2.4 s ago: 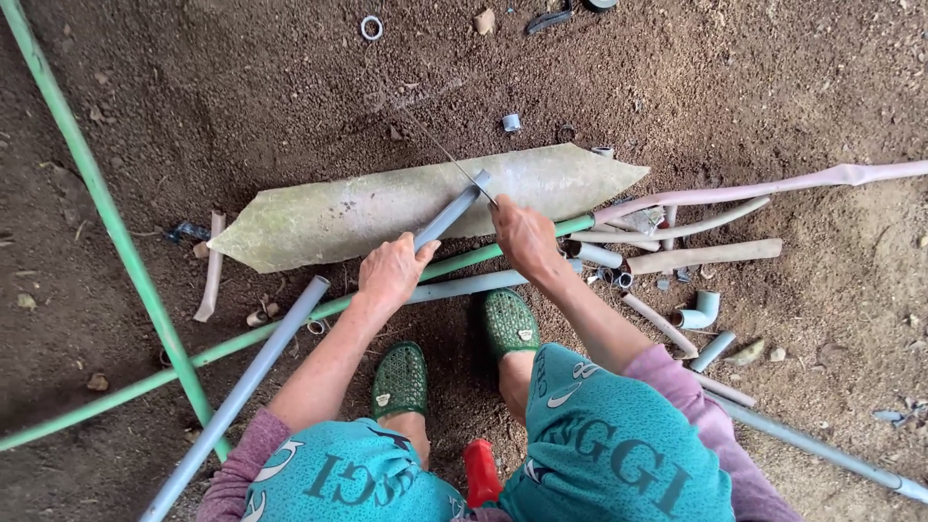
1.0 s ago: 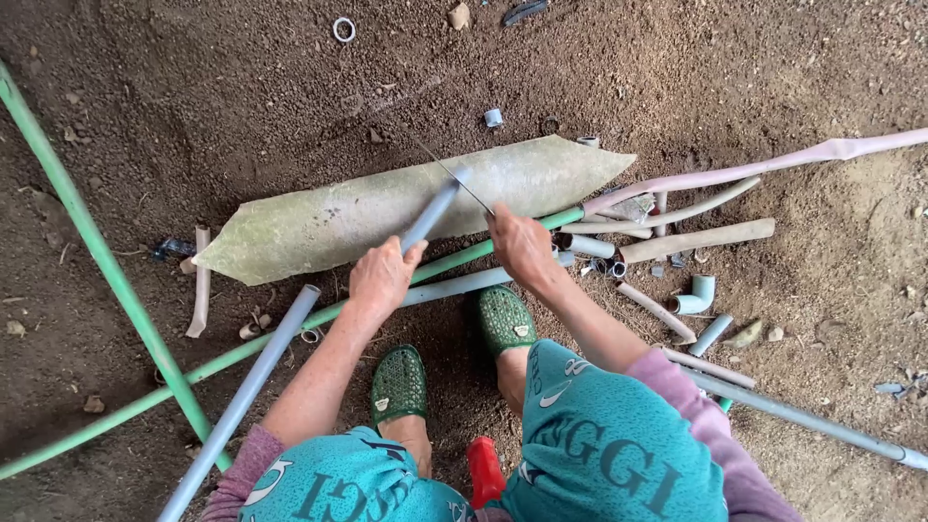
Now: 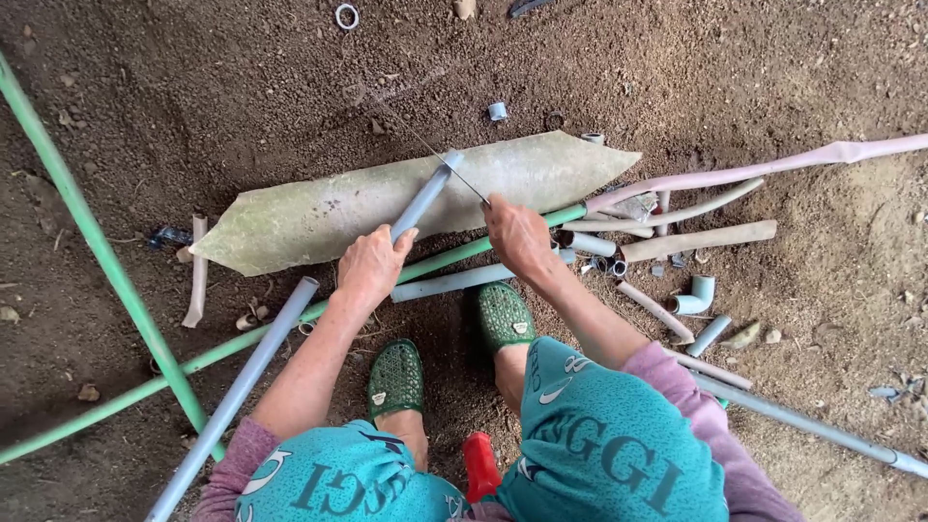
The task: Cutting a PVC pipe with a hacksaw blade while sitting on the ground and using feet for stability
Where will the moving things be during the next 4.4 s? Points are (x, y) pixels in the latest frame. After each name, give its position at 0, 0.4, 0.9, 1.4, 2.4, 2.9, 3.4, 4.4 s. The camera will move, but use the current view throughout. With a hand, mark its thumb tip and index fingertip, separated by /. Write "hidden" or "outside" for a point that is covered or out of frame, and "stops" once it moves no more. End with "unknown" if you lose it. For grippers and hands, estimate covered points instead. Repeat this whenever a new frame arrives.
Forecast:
hacksaw blade: (438, 155) (458, 172) (466, 179) (463, 175) (464, 177) stops
right hand: (482, 209)/(492, 218) (507, 234)/(512, 243) (513, 239)/(518, 253) (511, 233)/(515, 245) (516, 238)/(518, 247) stops

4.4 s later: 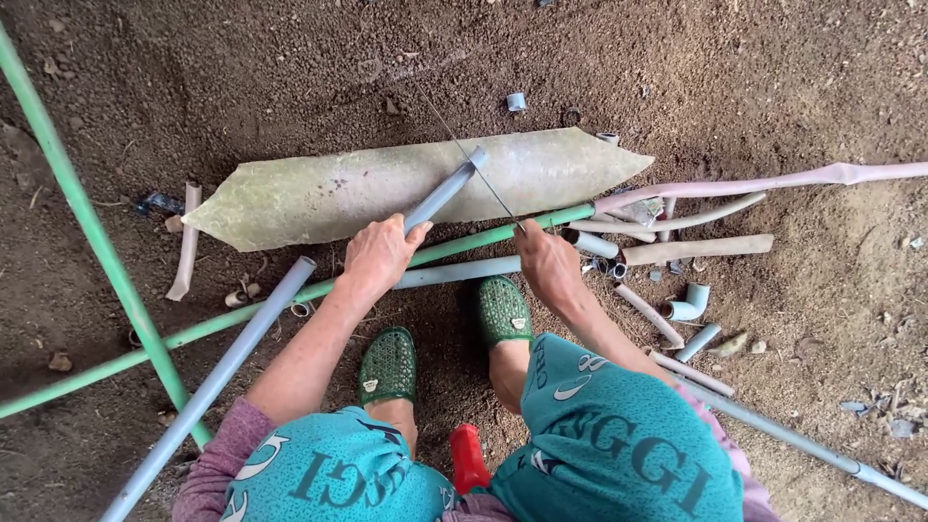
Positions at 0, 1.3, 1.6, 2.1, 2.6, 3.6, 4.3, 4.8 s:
short gray PVC pipe: (422, 213) (391, 218) (323, 211) (151, 418) outside (119, 487) (101, 453) (187, 409)
hacksaw blade: (473, 164) (510, 152) (569, 158) (873, 218) outside outside (915, 267) outside
left hand: (426, 226)/(405, 236) (379, 223)/(393, 252) (326, 243)/(318, 230) (169, 446)/(205, 423) outside (110, 496)/(160, 463) (109, 454)/(142, 430) (177, 411)/(195, 396)
right hand: (520, 229)/(521, 244) (536, 242)/(532, 259) (582, 249)/(574, 261) (768, 314)/(760, 315) outside/(887, 521) (834, 377)/(812, 397) (781, 323)/(754, 322) (833, 368)/(838, 363)

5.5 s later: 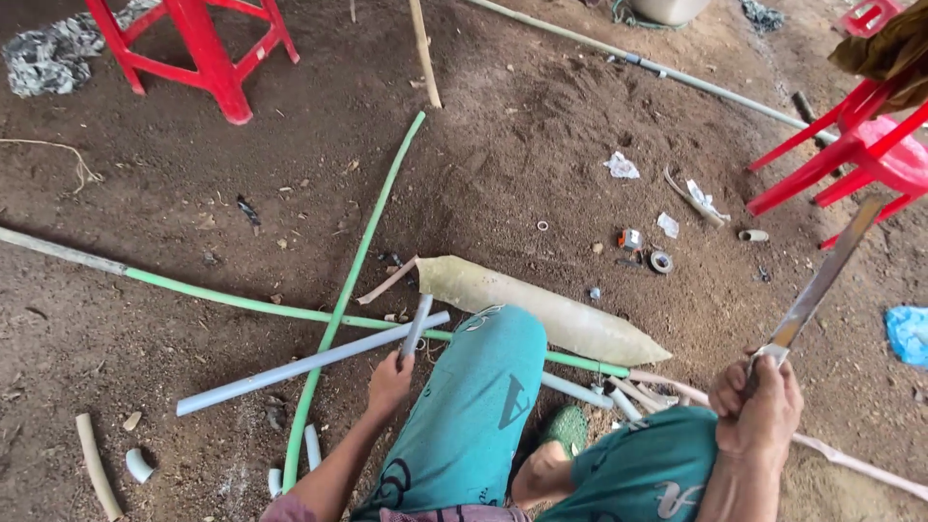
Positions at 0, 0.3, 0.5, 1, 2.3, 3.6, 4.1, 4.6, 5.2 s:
short gray PVC pipe: (412, 339) (443, 324) (457, 322) (485, 305) (501, 314) (501, 316) (501, 316) (502, 321) (500, 314)
hacksaw blade: (819, 284) (797, 284) (685, 287) (561, 276) (529, 285) (535, 301) (535, 304) (535, 299) (532, 296)
left hand: (409, 358)/(408, 365) (440, 336)/(432, 334) (456, 328)/(447, 321) (483, 309)/(474, 308) (499, 319)/(484, 317) stops
right hand: (766, 357)/(754, 354) (744, 351)/(729, 349) (661, 354)/(651, 353) (567, 324)/(567, 332) (538, 326)/(540, 332) (550, 343)/(548, 352) (551, 347)/(549, 357) (550, 341)/(548, 351) (552, 339)/(549, 350)

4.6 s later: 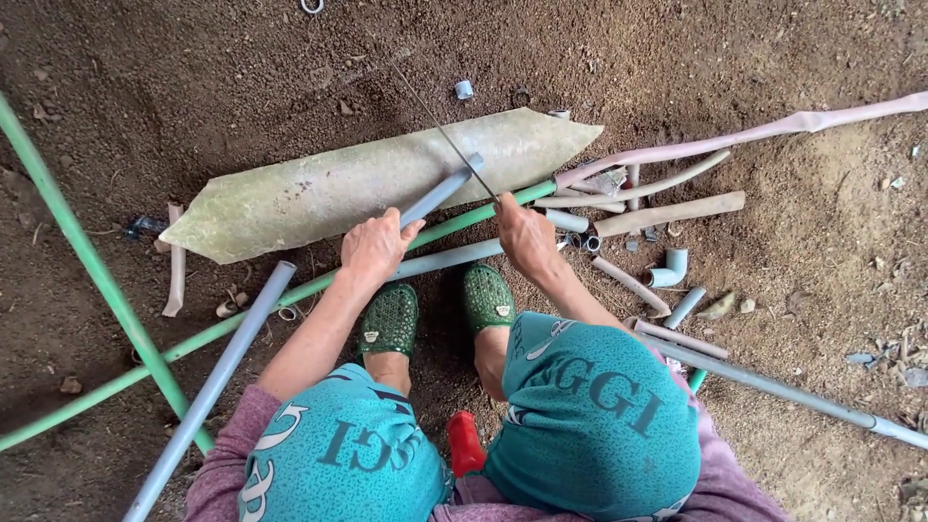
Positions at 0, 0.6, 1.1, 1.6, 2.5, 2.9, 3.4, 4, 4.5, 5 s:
hacksaw blade: (450, 141) (442, 134) (449, 144) (453, 145) (454, 148) (429, 119) (430, 122) (438, 131) (434, 122) (430, 117)
right hand: (498, 204)/(499, 215) (498, 196)/(500, 210) (500, 208)/(505, 223) (505, 213)/(510, 224) (501, 205)/(504, 216) (476, 180)/(483, 191) (477, 178)/(482, 189) (490, 191)/(493, 203) (483, 179)/(488, 191) (480, 177)/(486, 187)

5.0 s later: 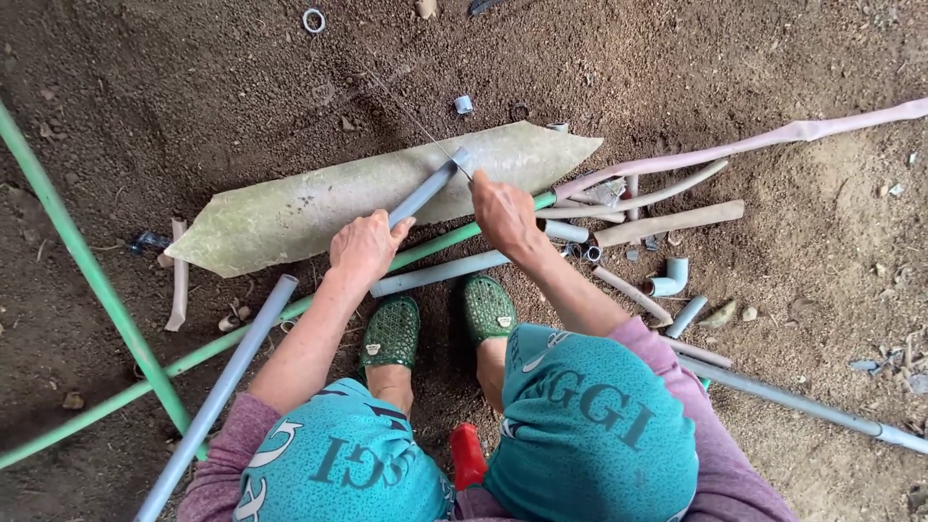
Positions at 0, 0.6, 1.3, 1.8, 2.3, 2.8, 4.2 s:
hacksaw blade: (422, 128) (433, 140) (457, 166) (458, 169) (458, 167) (456, 169) (444, 155)
right hand: (472, 186)/(479, 195) (483, 194)/(486, 207) (510, 227)/(514, 240) (508, 231)/(514, 244) (510, 228)/(513, 240) (509, 230)/(511, 243) (497, 205)/(497, 218)

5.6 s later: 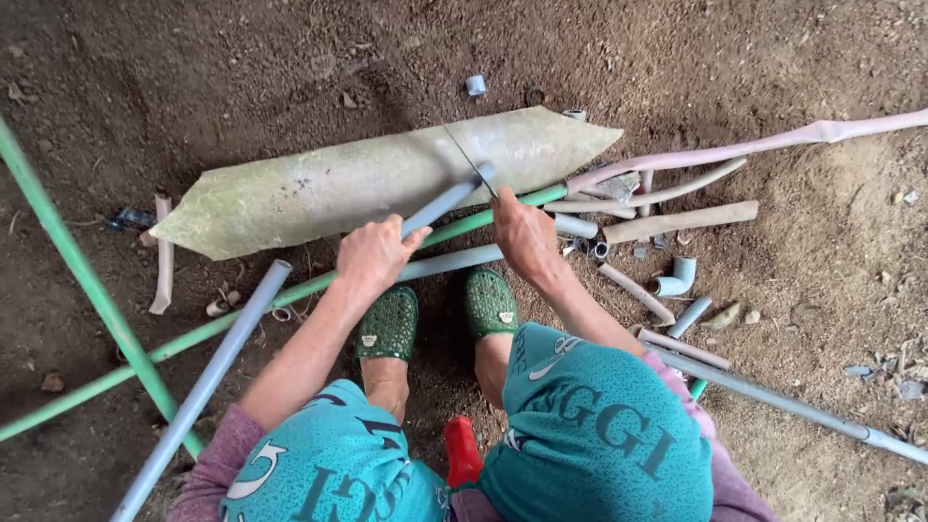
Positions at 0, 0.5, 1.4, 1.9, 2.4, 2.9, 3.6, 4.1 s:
short gray PVC pipe: (420, 220) (419, 211) (414, 204) stops
hacksaw blade: (451, 136) (443, 123) (460, 148) (461, 150) (466, 155) (470, 159) (443, 124) (447, 129)
right hand: (489, 200)/(498, 211) (495, 198)/(498, 207) (512, 216)/(513, 228) (517, 220)/(518, 232) (520, 226)/(523, 235) (523, 229)/(523, 239) (489, 193)/(496, 200) (494, 191)/(496, 203)

